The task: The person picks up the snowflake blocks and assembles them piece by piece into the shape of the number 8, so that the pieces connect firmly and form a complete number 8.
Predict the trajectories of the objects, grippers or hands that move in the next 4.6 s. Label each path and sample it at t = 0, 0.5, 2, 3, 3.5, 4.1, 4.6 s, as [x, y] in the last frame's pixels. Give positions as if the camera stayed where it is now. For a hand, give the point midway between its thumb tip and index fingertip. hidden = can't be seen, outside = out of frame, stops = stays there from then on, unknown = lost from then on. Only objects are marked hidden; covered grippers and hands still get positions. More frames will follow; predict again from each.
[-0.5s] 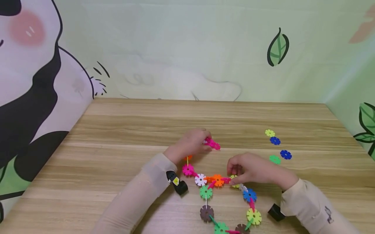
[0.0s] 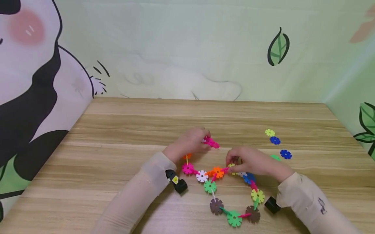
dark blue snowflake block: [286, 154] [286, 154] [284, 152] [272, 146] [237, 143] [222, 146] [220, 145]
right hand: [222, 166] [221, 160] [272, 150] [264, 143] [232, 139] [218, 142] [217, 141]

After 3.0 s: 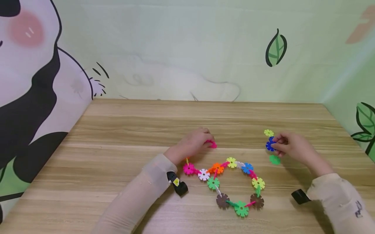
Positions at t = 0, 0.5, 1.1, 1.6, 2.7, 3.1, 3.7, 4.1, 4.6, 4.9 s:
dark blue snowflake block: [271, 146] [236, 143] [221, 146] [219, 146] [217, 147] [218, 148] [218, 148] [217, 148] [214, 146] [213, 145]
dark blue snowflake block: [272, 139] [272, 139] [272, 139] [272, 139] hidden hidden [273, 140] [271, 140] [246, 138] [229, 143]
right hand: [263, 143] [231, 140] [217, 142] [216, 142] [225, 135] [246, 132] [266, 139] [264, 137] [243, 138] [228, 142]

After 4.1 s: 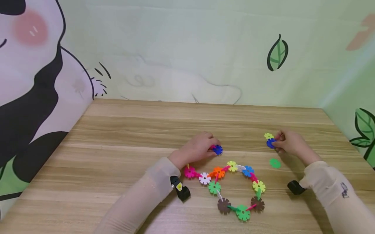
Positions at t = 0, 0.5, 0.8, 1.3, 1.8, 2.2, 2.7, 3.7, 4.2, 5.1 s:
multicolored snowflake block assembly: [223, 180] [223, 180] [223, 180] [222, 180] [223, 180] [223, 181] [224, 180] [223, 174] [226, 170] [228, 170]
dark blue snowflake block: [218, 150] [216, 149] [214, 147] [214, 146] [214, 145] [212, 145] [210, 144] [209, 145] [207, 148] [208, 151]
dark blue snowflake block: [271, 143] [247, 141] [231, 146] [220, 151] [218, 149] [216, 147] [214, 149] [215, 150] [214, 151] [214, 153]
left hand: [214, 148] [211, 146] [211, 145] [211, 145] [211, 144] [210, 144] [208, 143] [209, 146] [207, 148] [208, 152]
right hand: [264, 140] [244, 141] [229, 145] [219, 151] [216, 149] [214, 148] [215, 149] [223, 157] [223, 150] [213, 151]

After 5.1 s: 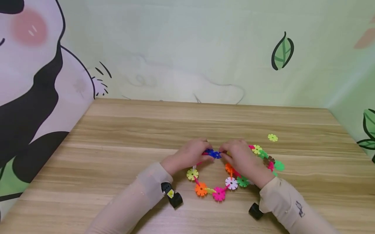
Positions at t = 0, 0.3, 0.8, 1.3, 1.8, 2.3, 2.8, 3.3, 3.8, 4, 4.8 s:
yellow snowflake block: [272, 138] [272, 138] [272, 138] [272, 138] [272, 137] [273, 138] [262, 133] [228, 157] [224, 157] [223, 157] [221, 154]
right hand: [215, 152] [214, 151] [215, 151] [242, 135] [264, 134] [266, 135] [257, 130] [224, 149] [220, 150] [220, 150] [217, 146]

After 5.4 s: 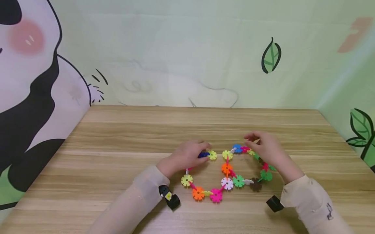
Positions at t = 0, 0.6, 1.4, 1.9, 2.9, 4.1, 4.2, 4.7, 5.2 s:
multicolored snowflake block assembly: [226, 172] [227, 172] [227, 172] [227, 172] [225, 173] [225, 173] [226, 173] [224, 171] [219, 166]
yellow snowflake block: [212, 155] [212, 157] [210, 157] [209, 158] [207, 156] [207, 157] stops
green snowflake block: [272, 167] [274, 164] [272, 154] [234, 150] [213, 157] [213, 160] stops
right hand: [238, 139] [266, 162] [264, 151] [230, 148] [213, 155] [218, 158] [218, 161] [217, 160] [216, 156]

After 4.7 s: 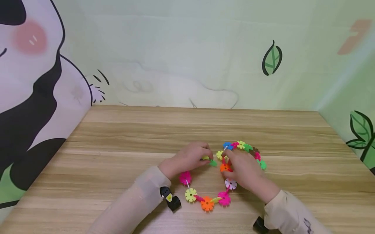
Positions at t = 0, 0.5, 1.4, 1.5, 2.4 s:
multicolored snowflake block assembly: [224, 172] [220, 166] [219, 164] [219, 163] [215, 160]
right hand: [218, 160] [217, 157] [213, 158] [212, 157] [210, 154]

